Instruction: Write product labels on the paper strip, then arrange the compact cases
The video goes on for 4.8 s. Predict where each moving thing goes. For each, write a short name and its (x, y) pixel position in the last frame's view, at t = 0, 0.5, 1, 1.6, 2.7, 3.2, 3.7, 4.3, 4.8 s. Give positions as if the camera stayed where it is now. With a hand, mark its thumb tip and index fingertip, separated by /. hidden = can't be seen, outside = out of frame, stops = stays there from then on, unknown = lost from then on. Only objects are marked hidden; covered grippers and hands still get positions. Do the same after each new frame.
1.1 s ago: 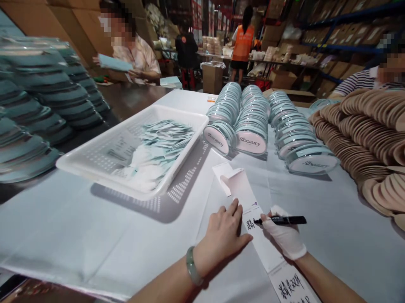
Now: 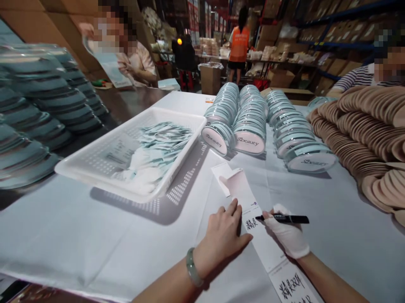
black marker pen: (283, 219) (284, 219) (291, 217) (288, 215) (283, 224) (281, 233) (282, 231) (283, 234) (284, 234)
right hand: (263, 211)/(273, 220) (264, 210)/(274, 219) (268, 209)/(280, 218) (269, 207)/(280, 215) (263, 218)/(274, 226) (258, 224)/(265, 234) (260, 224)/(267, 233) (260, 228)/(268, 239) (261, 227)/(268, 234)

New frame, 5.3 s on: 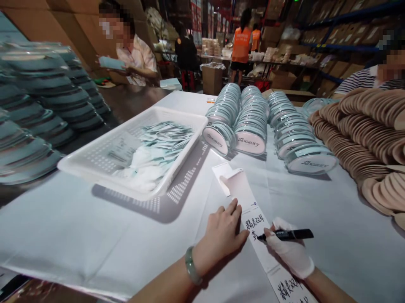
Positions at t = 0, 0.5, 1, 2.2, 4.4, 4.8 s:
black marker pen: (285, 235) (285, 235) (286, 236) (290, 234) hidden (316, 218)
white paper label strip: (256, 227) (256, 228) (256, 228) (258, 229) (258, 229) (273, 253)
left hand: (246, 231)/(239, 210) (246, 231)/(240, 211) (246, 231)/(240, 210) (245, 232)/(240, 210) (246, 232)/(240, 211) (251, 240)/(256, 231)
right hand: (263, 226)/(269, 234) (262, 226)/(269, 235) (264, 226)/(272, 236) (266, 225)/(279, 236) unknown

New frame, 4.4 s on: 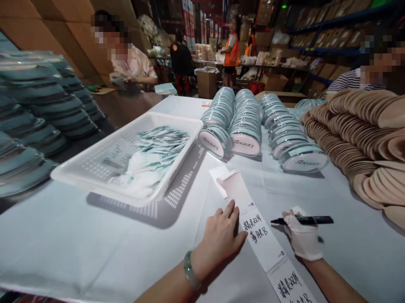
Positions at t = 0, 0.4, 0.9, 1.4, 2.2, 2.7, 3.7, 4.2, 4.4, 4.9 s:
black marker pen: hidden (310, 215) (301, 226) (276, 237) (276, 238) (275, 240) (277, 235) (278, 237) (281, 238) (280, 234)
white paper label strip: (256, 229) (271, 251) (271, 258) (257, 236) (254, 233) stops
left hand: (244, 233)/(237, 212) (249, 240)/(254, 230) (257, 255)/(255, 234) (261, 263)/(243, 214) (257, 259)/(242, 212) stops

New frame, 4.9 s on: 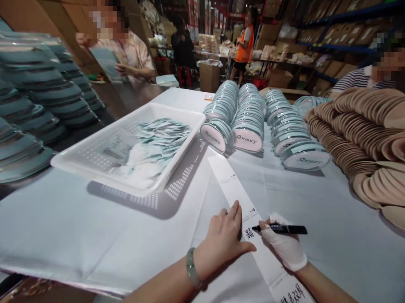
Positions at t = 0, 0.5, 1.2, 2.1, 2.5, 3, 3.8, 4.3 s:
black marker pen: (280, 229) (281, 229) (283, 231) (289, 229) (287, 228) (290, 224) (290, 225) hidden
right hand: (260, 219)/(268, 230) (260, 221)/(270, 232) (261, 223)/(270, 234) (267, 218)/(278, 231) (266, 219)/(277, 231) (270, 216)/(279, 226) (270, 217)/(281, 227) unknown

